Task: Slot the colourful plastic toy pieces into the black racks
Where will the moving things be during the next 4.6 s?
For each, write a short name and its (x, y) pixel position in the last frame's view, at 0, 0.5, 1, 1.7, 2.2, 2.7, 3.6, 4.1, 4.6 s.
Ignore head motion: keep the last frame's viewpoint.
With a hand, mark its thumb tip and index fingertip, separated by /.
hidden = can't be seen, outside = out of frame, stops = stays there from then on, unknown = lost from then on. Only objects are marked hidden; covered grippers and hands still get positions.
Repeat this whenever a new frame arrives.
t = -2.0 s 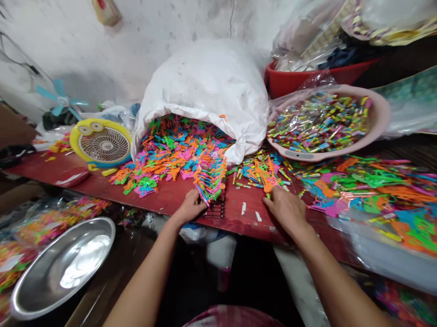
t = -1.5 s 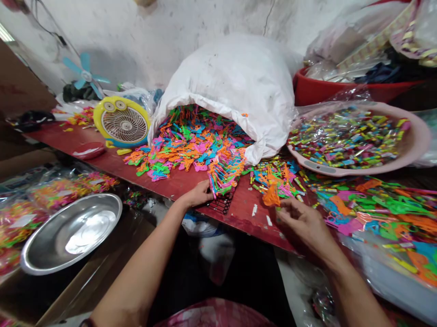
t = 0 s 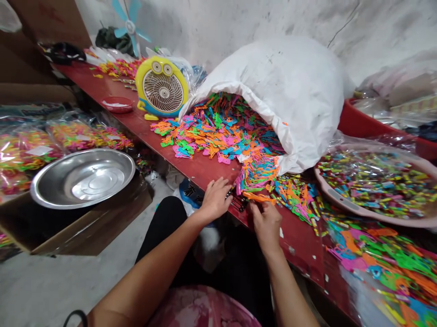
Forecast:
black rack filled with colourful toy pieces: (254, 178) (263, 170) (260, 168) (261, 170) (260, 171) (253, 176) (281, 195) (277, 194) (275, 196)
orange plastic toy piece: (259, 197) (260, 197) (253, 189) (256, 184) (257, 183) hidden hidden hidden hidden
bunch of green and orange toy pieces: hidden hidden hidden hidden hidden hidden (334, 223) (337, 237) (314, 233)
left hand: (231, 197)/(232, 187) (261, 204)/(263, 187) (260, 191)/(263, 189) (262, 188)/(261, 183) (261, 186)/(259, 185) (231, 191)/(230, 183) (278, 237)/(280, 227) (271, 206)/(256, 163) unknown
right hand: (253, 202)/(252, 205) (251, 200)/(248, 203) (251, 199)/(247, 201) (250, 198)/(247, 198) (248, 198)/(245, 197) (308, 221)/(303, 215) (332, 237)/(334, 237) (317, 240)/(313, 245) (302, 239)/(296, 244)

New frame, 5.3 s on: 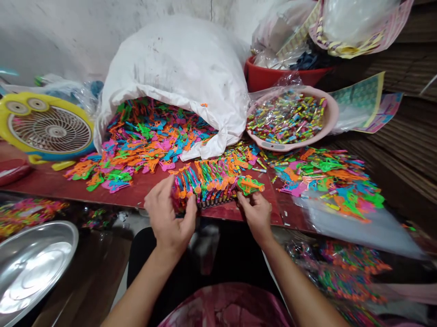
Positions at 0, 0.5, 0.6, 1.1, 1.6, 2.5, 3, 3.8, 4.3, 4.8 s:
black rack filled with colourful toy pieces: (207, 184) (207, 182) (206, 182) (205, 184) (200, 184) (196, 183) (199, 186) (195, 176) (195, 173) (190, 173)
bunch of green and orange toy pieces: (249, 185) (242, 194) (242, 194) (233, 189) hidden hidden hidden hidden hidden hidden
left hand: (193, 197)/(176, 177) (219, 186)/(217, 180) (219, 186)/(217, 182) (218, 184)/(213, 190) (243, 181)/(243, 180) (241, 182)/(239, 182) (221, 216)/(229, 210) (190, 199)/(183, 186) (207, 203)/(187, 188) (188, 203)/(187, 186)
right hand: (239, 194)/(242, 201) (237, 200)/(235, 199) (237, 200)/(235, 200) (234, 195)/(232, 196) (231, 195)/(228, 196) (230, 197)/(226, 199) (229, 196)/(229, 202) (215, 215)/(208, 209) (246, 170)/(246, 172) (248, 173)/(246, 174)

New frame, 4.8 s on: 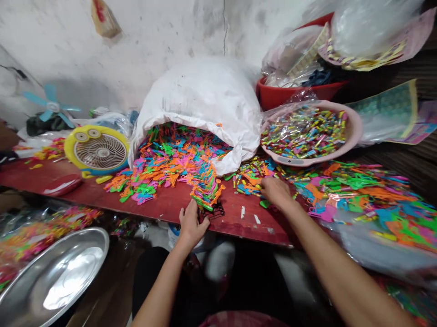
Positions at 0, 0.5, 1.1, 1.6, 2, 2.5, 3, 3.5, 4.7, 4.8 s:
black rack filled with colourful toy pieces: (207, 189) (199, 190) (198, 194) (196, 194) (200, 188) (202, 190) (203, 188) (201, 188) (204, 193) (203, 195)
green and orange toy pieces with yellow tip: hidden (234, 209) (216, 218) (207, 212) (204, 208) (197, 207) (197, 205) (199, 205) (200, 210) (201, 210)
left hand: (205, 219)/(204, 201) (192, 216)/(199, 202) (171, 226)/(176, 216) (174, 231)/(181, 223) (195, 218)/(190, 208) (194, 213)/(193, 209) (196, 210)/(196, 206) (197, 211)/(199, 205) (191, 222)/(189, 214) (192, 221)/(189, 215)
right hand: (264, 189)/(262, 190) (228, 216)/(226, 212) (210, 226)/(211, 228) (202, 224)/(206, 229) (201, 221)/(201, 225) (211, 222)/(207, 219) (211, 219)/(205, 217) (204, 218)/(204, 222) (215, 228)/(216, 229) (238, 244)/(235, 247)

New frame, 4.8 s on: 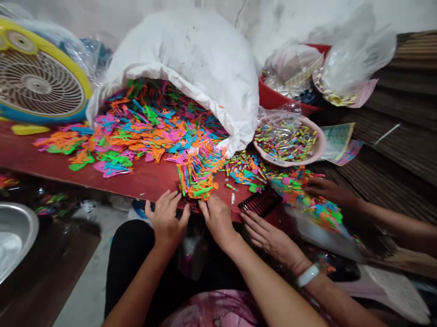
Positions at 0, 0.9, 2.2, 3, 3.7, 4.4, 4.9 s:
green and orange plastic toy piece: hidden (219, 191) (198, 193) hidden hidden hidden hidden
left hand: (187, 203)/(183, 196) (183, 205)/(179, 195) (182, 200)/(178, 192) (186, 211)/(179, 200) (198, 215)/(192, 204) (194, 220)/(192, 203) (192, 221)/(191, 202)
right hand: (239, 227)/(233, 229) (204, 200)/(207, 211) (197, 197)/(197, 200) (215, 245)/(207, 231) (241, 249)/(228, 255) (253, 231)/(242, 228) (253, 230)/(243, 227)

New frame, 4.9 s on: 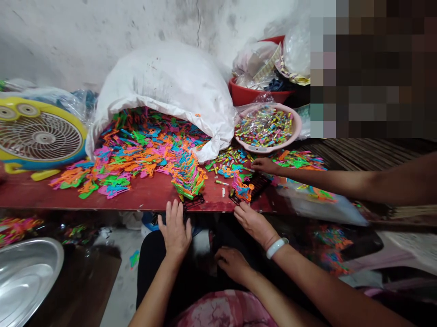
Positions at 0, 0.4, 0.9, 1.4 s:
right hand: (242, 215)/(236, 215) (244, 215)/(235, 217) (222, 255)/(215, 261) unknown

